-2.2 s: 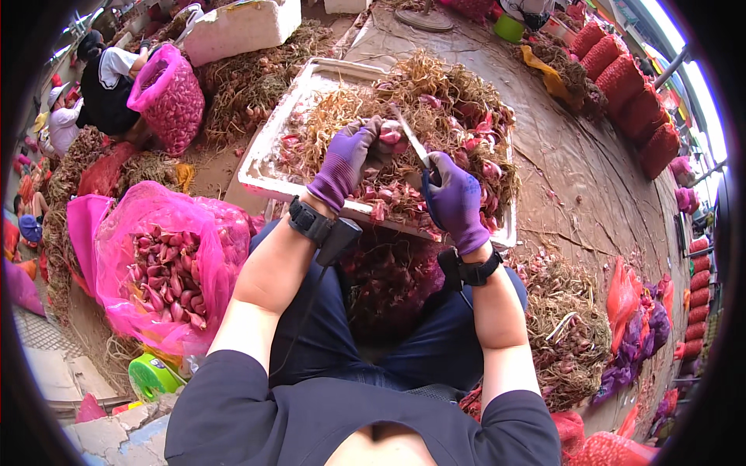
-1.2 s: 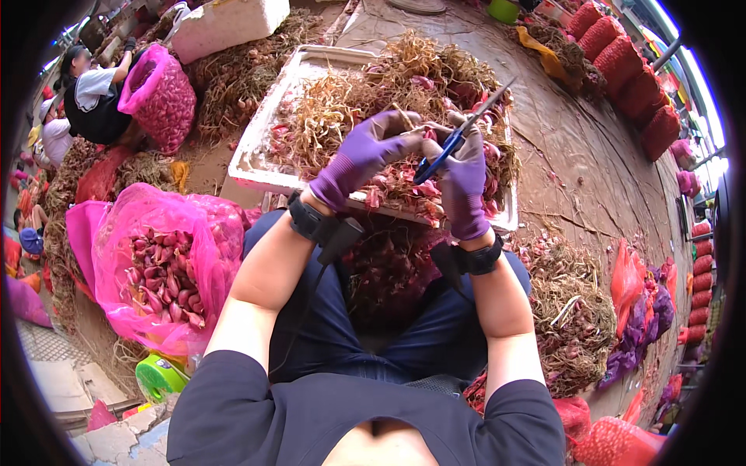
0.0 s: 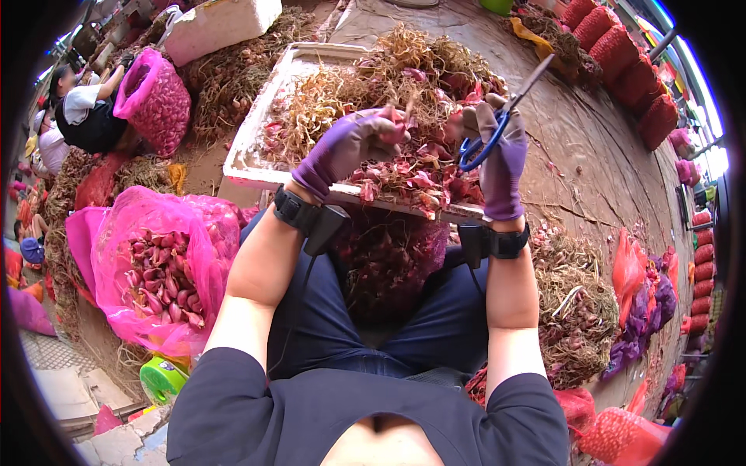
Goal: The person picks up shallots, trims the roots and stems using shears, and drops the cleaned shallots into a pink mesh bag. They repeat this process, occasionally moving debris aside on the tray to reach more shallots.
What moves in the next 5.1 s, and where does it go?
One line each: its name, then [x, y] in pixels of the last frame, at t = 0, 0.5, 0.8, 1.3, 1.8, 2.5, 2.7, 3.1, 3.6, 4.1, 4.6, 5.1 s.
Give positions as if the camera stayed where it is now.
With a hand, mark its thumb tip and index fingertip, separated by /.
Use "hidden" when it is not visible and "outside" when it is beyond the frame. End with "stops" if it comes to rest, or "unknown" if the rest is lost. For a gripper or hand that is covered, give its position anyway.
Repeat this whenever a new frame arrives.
blue-handled shears: [500, 118] [426, 143] [429, 136] [445, 125] [429, 135] [451, 122] [427, 137] [412, 149] [415, 150] [411, 148] stops
large red shallot: [393, 120] [377, 114] [369, 113] [381, 123] [398, 158] [385, 132] [377, 124] [360, 123] [361, 131] [369, 136] [374, 140] [385, 138]
left hand: [393, 127]/[400, 127] [371, 111]/[384, 107] [369, 115]/[377, 101] [375, 125]/[389, 103] [398, 155]/[416, 152] [382, 122]/[403, 119] [375, 119]/[385, 118] [361, 117]/[356, 123] [366, 127]/[362, 128] [372, 123]/[366, 138] [380, 126]/[400, 111] [390, 129]/[410, 113]
right hand: [472, 110]/[483, 99] [404, 149]/[423, 144] [402, 153]/[426, 131] [413, 136]/[430, 125] [412, 148]/[414, 119] [424, 128]/[445, 112] [401, 152]/[421, 134] [399, 170]/[411, 147] [395, 165]/[401, 148] [383, 164]/[409, 148] [383, 159]/[408, 149] [391, 149]/[401, 153]

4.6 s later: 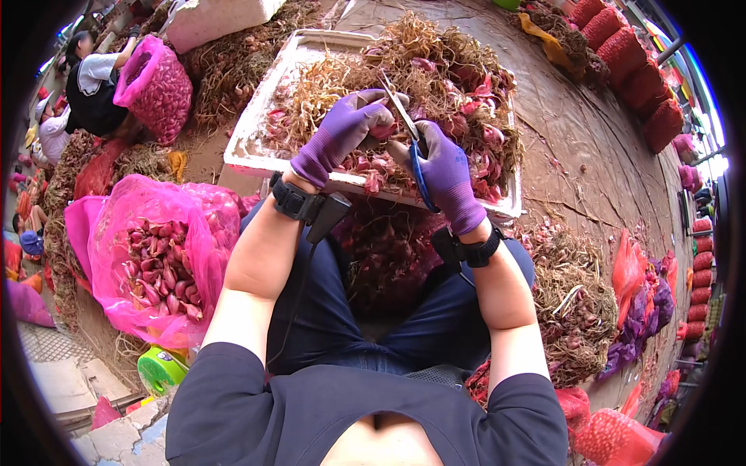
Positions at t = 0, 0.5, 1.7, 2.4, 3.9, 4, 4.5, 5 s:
blue-handled shears: [414, 140] [417, 138] [473, 118] [454, 118] [445, 105] [495, 111] [483, 108] [428, 114]
small red shallot: hidden hidden hidden hidden [420, 122] [470, 113] [441, 118] [353, 77]
clump of dried shallot stems: [321, 87] [321, 87] [321, 87] [292, 54] [315, 54] [308, 51] [320, 66] [320, 66]
left hand: [388, 114]/[409, 100] [398, 117]/[419, 102] [311, 154]/[295, 80] [268, 48]/[290, 51] [312, 62]/[314, 69] [307, 64]/[301, 72] [450, 135]/[440, 104] [360, 80]/[362, 48]
right hand: [389, 148]/[415, 139] [399, 138]/[408, 142] [456, 102]/[466, 102] [438, 120]/[446, 117] [420, 113]/[418, 100] [481, 101]/[470, 92] [455, 103]/[461, 93] [420, 113]/[411, 114]

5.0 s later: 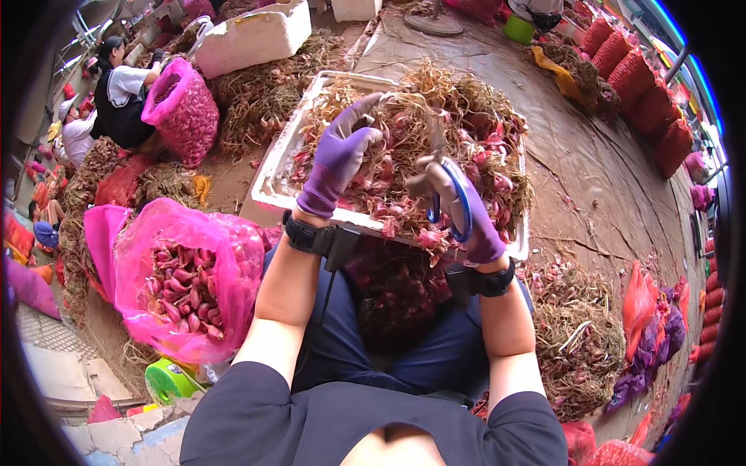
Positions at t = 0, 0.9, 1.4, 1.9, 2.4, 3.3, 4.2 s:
blue-handled shears: [441, 165] [470, 154] [478, 158] [473, 157] [459, 157] [470, 157] [467, 159]
small red shallot: [373, 128] [431, 164] [438, 162] [429, 160] [423, 157] [428, 155] [435, 166]
left hand: [379, 132]/[381, 99] [424, 170]/[433, 146] [428, 166]/[439, 151] [425, 158]/[431, 149] [411, 158]/[421, 149] [424, 156]/[427, 145] [425, 160]/[435, 156]
right hand: [433, 166]/[425, 164] [443, 162]/[456, 142] [459, 163]/[465, 142] [460, 166]/[456, 140] [435, 158]/[448, 147] [447, 158]/[461, 145] [449, 169]/[456, 147]

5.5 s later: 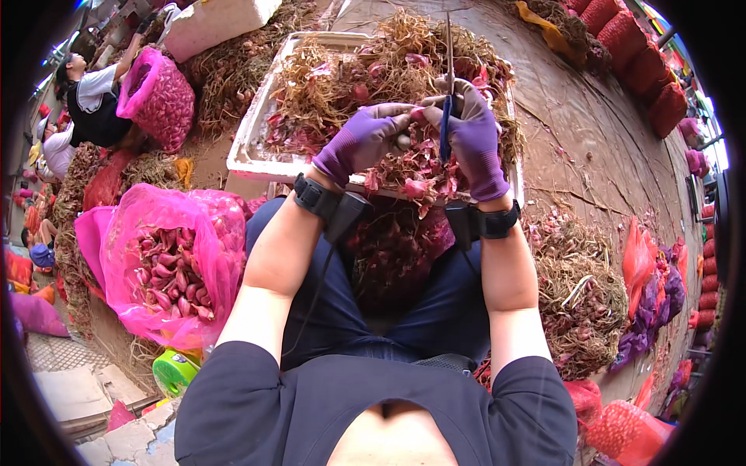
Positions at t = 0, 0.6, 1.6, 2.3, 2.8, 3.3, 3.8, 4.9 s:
blue-handled shears: [449, 99] [445, 100] [441, 104] [447, 104] [431, 111] [436, 109] [445, 104] [445, 100]
small red shallot: [418, 114] [415, 112] [410, 107] [411, 115] [408, 115] [412, 128] [409, 109] [413, 109]
left hand: [409, 112]/[424, 114] [403, 107]/[418, 111] [401, 105]/[413, 100] [403, 113]/[413, 106] [395, 112]/[406, 107] [396, 120]/[409, 115] [387, 105]/[405, 95] [410, 112]/[421, 102]
right hand: [427, 109]/[436, 86] [424, 116]/[434, 89] [422, 111]/[437, 92] [426, 107]/[434, 94] [417, 122]/[423, 103] [423, 125]/[421, 107] [428, 106]/[426, 100] [426, 107]/[437, 88]

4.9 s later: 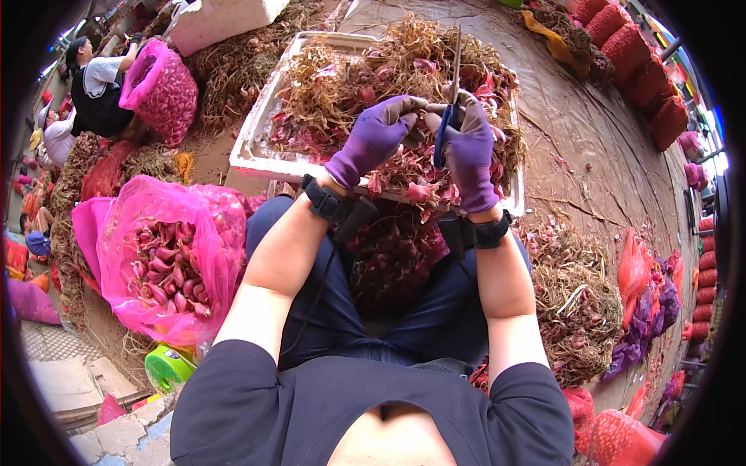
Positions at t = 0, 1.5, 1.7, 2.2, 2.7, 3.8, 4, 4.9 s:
blue-handled shears: [451, 106] [444, 110] [442, 111] [444, 112] [478, 107] [460, 110] [468, 102] [422, 119]
small red shallot: [420, 114] [411, 115] [418, 117] [424, 121] [415, 113] [418, 116] [400, 106] [384, 96]
left hand: [416, 117]/[428, 107] [400, 101]/[413, 111] [409, 107]/[417, 111] [424, 130]/[434, 104] [414, 119]/[429, 97] [408, 104]/[423, 114] [392, 90]/[408, 101] [375, 78]/[389, 81]
right hand: [432, 113]/[445, 94] [424, 117]/[435, 102] [425, 118]/[436, 105] [422, 118]/[437, 104] [454, 106]/[469, 97] [436, 116]/[442, 98] [438, 108]/[452, 83] [405, 143]/[420, 116]

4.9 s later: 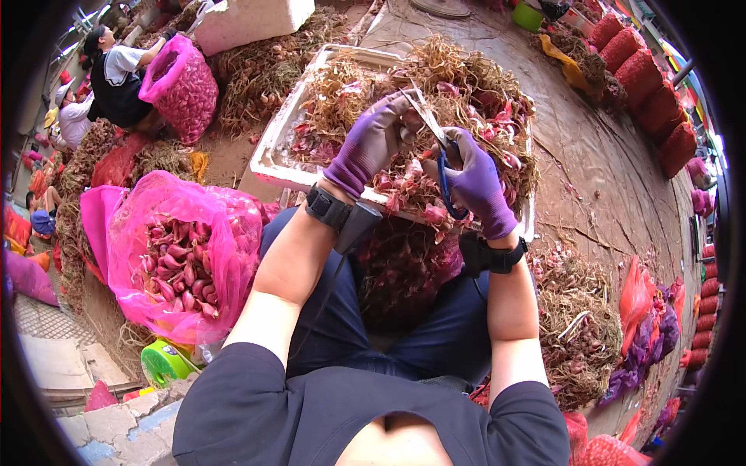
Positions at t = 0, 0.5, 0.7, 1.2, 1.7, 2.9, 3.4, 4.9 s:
blue-handled shears: [443, 142] [488, 126] [498, 134] [516, 142] [574, 189] [491, 273] hidden [523, 269]
small red shallot: [408, 116] [389, 102] [235, 134] hidden hidden hidden hidden hidden
clump of dried shallot stems: [340, 93] [340, 93] [340, 93] [340, 93] [334, 99] [402, 275] [385, 281] [411, 278]
purple mesh bag of scraps: [407, 270] [407, 270] [407, 270] [407, 270] [407, 270] [407, 270] [408, 287] [431, 290]
left hand: [401, 98]/[414, 102] [378, 88]/[398, 89] [230, 127]/[240, 121] [220, 170]/[199, 138] [325, 83]/[317, 83] [408, 262]/[405, 249] [407, 275]/[394, 267] [372, 225]/[371, 213]
right hand: [425, 164]/[440, 139] [457, 130]/[474, 111] [474, 125]/[486, 116] [498, 130]/[498, 124] [559, 176]/[562, 169] [488, 254]/[483, 261] [446, 275]/[446, 273] [513, 259]/[507, 255]

